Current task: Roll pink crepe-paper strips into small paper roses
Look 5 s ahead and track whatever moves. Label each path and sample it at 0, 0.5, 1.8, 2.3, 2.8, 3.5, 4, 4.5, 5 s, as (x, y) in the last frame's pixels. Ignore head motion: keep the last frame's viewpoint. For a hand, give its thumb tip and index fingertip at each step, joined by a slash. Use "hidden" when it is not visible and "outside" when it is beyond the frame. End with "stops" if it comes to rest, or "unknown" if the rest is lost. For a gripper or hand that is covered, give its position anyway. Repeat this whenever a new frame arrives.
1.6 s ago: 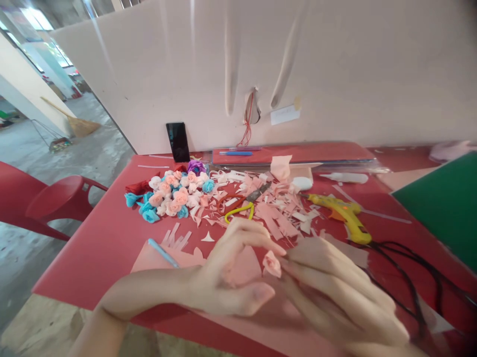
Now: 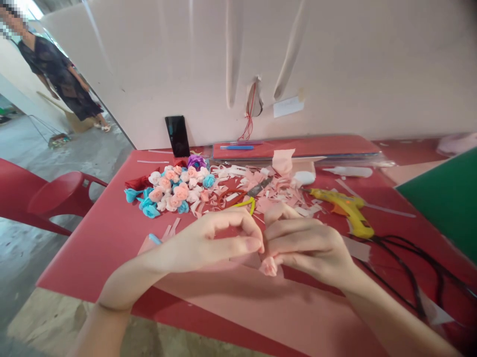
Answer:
small pink crepe-paper rose: (269, 267) (270, 269) (247, 275) (247, 311) (247, 311) (247, 311) (247, 311) (231, 264) (260, 250)
left hand: (258, 243)/(255, 254) (265, 262)/(259, 271) (220, 227)/(223, 234) (196, 251)/(200, 246) (195, 250)/(198, 246) (195, 252)/(198, 250) (195, 244)/(195, 249) (203, 241)/(203, 245) (240, 223)/(244, 224)
right hand: (274, 262)/(264, 264) (274, 265)/(264, 268) (249, 267)/(246, 277) (244, 315)/(249, 319) (243, 320)/(249, 321) unknown

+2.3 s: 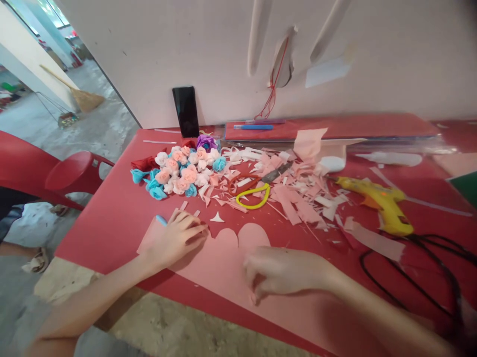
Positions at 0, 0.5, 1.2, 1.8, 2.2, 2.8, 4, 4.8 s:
small pink crepe-paper rose: (254, 297) (254, 297) (254, 297) (254, 297) (244, 256) (290, 248) (297, 249) (299, 244)
pink crepe-paper petal strip: hidden hidden hidden hidden hidden (270, 216) (286, 226) (291, 231)
left hand: (203, 235)/(207, 230) (202, 234)/(205, 230) (202, 236)/(205, 234) (202, 229)/(203, 233) (211, 227)/(211, 231) (263, 213)/(269, 215) (287, 232)/(296, 239) (291, 239)/(311, 248)

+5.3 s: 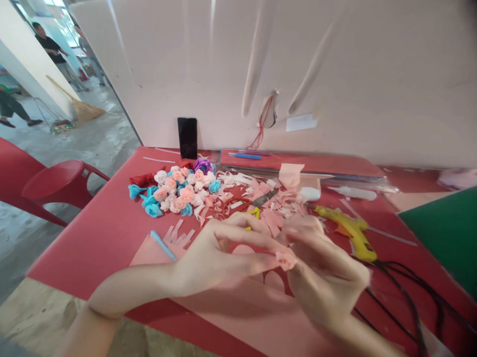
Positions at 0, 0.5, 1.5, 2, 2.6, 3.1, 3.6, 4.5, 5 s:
small pink crepe-paper rose: (285, 259) (292, 253) (280, 256) (273, 252) (271, 252) (272, 255) (274, 255) (272, 250) (280, 272)
pink crepe-paper petal strip: (280, 254) (277, 250) (272, 251) (264, 250) hidden hidden hidden hidden hidden
left hand: (285, 260)/(302, 261) (277, 248)/(294, 245) (291, 267)/(276, 271) (284, 261)/(265, 262) (285, 256)/(262, 259) (285, 257)/(268, 260) (286, 259)/(268, 259) (284, 256)/(269, 259) (291, 278)/(268, 279)
right hand: (276, 248)/(280, 234) (278, 248)/(273, 254) (273, 261)/(274, 260) (266, 254)/(263, 254) (263, 254)/(259, 261) (273, 253)/(272, 265) (280, 256)/(276, 269) (271, 254)/(269, 258) (276, 273)/(262, 265)

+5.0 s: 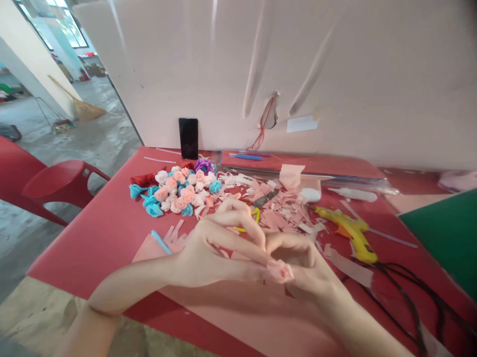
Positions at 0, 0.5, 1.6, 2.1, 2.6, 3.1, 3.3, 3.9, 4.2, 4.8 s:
small pink crepe-paper rose: (282, 272) (283, 277) (276, 298) (279, 308) (271, 302) (278, 294) (284, 285) (285, 243) (279, 242) (279, 248)
left hand: (292, 278)/(269, 279) (290, 280)/(273, 285) (269, 278)/(265, 297) (273, 284)/(263, 304) (272, 282)/(263, 300) (273, 263)/(270, 294) (272, 255)/(268, 286) (259, 241)/(260, 255) (269, 240)/(268, 247) (277, 251)/(270, 255)
right hand: (277, 272)/(263, 265) (279, 281)/(269, 276) (282, 283)/(255, 285) (283, 292)/(255, 297) (276, 286)/(256, 300) (283, 283)/(265, 288) (285, 278)/(267, 283) (275, 245)/(268, 259) (270, 247)/(268, 263) (267, 255)/(265, 254)

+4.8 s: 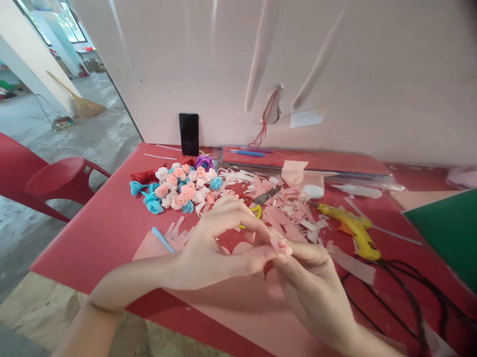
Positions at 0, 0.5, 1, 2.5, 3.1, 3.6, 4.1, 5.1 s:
small pink crepe-paper rose: (282, 246) (280, 247) (279, 255) (280, 269) (255, 236) (254, 236) (256, 235) (293, 280)
left hand: (280, 249)/(273, 252) (280, 249)/(270, 250) (280, 258)/(270, 267) (276, 266)/(282, 271) (198, 245)/(203, 246) (198, 249)/(202, 254) (192, 244)/(198, 252) (277, 245)/(282, 250)
right hand: (270, 253)/(267, 252) (269, 255)/(262, 254) (273, 260)/(262, 276) (274, 264)/(261, 270) (252, 236)/(249, 252) (252, 237)/(251, 253) (254, 236)/(251, 251) (291, 268)/(276, 267)

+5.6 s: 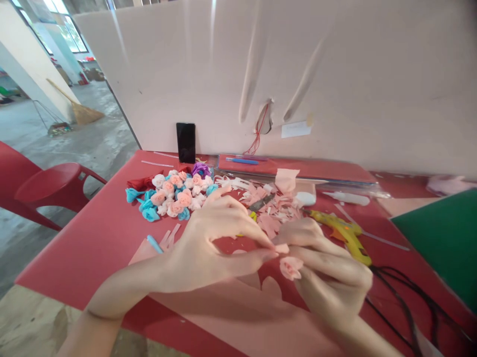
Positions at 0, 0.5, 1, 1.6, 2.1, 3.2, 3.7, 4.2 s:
small pink crepe-paper rose: (291, 268) (293, 266) (286, 253) (279, 231) (276, 230) (275, 243) (266, 261) (263, 254)
pink crepe-paper petal strip: (282, 249) (288, 255) (280, 243) (273, 225) (270, 224) hidden hidden hidden
left hand: (275, 253)/(276, 254) (283, 253)/(292, 260) (275, 252)/(296, 256) (263, 234)/(288, 240) (277, 235)/(283, 244) (280, 246)/(268, 250) (298, 262)/(265, 267) (270, 253)/(262, 258)
right hand: (282, 257)/(270, 257) (282, 251)/(270, 249) (278, 244)/(267, 243) (269, 233)/(266, 230) (271, 236)/(272, 234) (274, 248)/(275, 265) (271, 268)/(273, 292) (275, 260)/(271, 278)

